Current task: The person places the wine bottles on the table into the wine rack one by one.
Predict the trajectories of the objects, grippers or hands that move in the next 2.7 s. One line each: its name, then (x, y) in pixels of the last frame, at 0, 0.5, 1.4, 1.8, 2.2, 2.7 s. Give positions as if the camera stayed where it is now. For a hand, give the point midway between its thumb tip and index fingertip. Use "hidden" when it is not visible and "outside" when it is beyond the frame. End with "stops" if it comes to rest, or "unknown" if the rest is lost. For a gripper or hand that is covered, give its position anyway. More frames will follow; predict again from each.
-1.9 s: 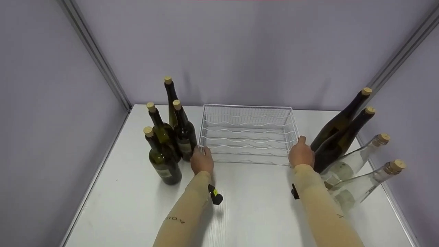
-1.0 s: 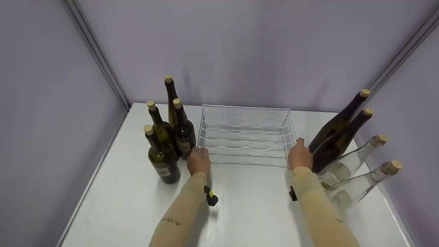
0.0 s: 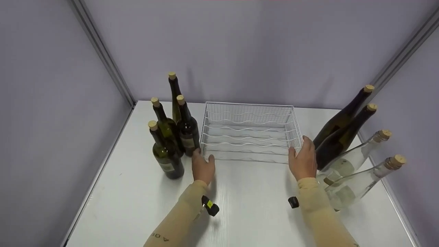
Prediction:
left hand: (204, 151) (211, 167) (204, 173) stops
right hand: (297, 141) (313, 152) (371, 175) (354, 182) (343, 186) (339, 186)

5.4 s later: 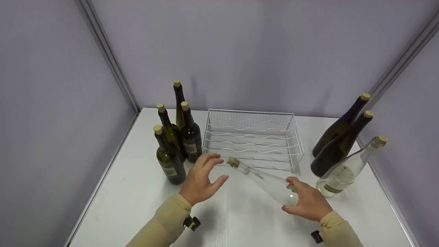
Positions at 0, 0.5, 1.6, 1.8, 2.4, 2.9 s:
clear glass wine bottle: (270, 185) (259, 197) (253, 200) (252, 200) (251, 190) (243, 181)
left hand: (225, 168) (237, 189) (231, 202) (230, 202) (225, 201) (220, 197)
right hand: (283, 195) (271, 203) (264, 203) (263, 201) (281, 161) (293, 137)

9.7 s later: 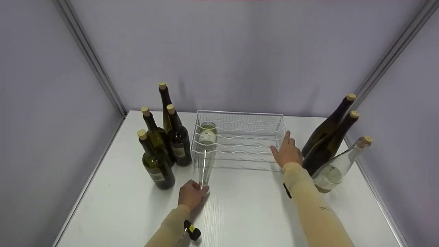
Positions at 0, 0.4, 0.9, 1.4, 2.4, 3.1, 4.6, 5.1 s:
left hand: (203, 188) (203, 187) (203, 187) (203, 187) (194, 186) (191, 182) (189, 185) (188, 184)
right hand: (279, 139) (279, 139) (279, 138) (279, 139) (279, 139) (281, 141) (344, 164) (328, 173)

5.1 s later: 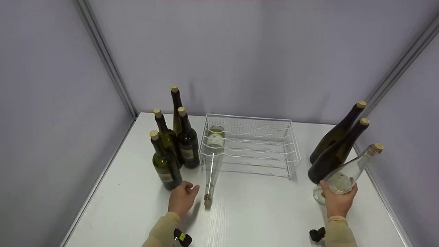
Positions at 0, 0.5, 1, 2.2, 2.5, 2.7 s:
clear glass wine bottle: (344, 177) (344, 177) (343, 176) (324, 168) (315, 167) (306, 167)
right hand: (336, 180) (330, 181) (328, 182) (319, 181) (311, 180) (304, 180)

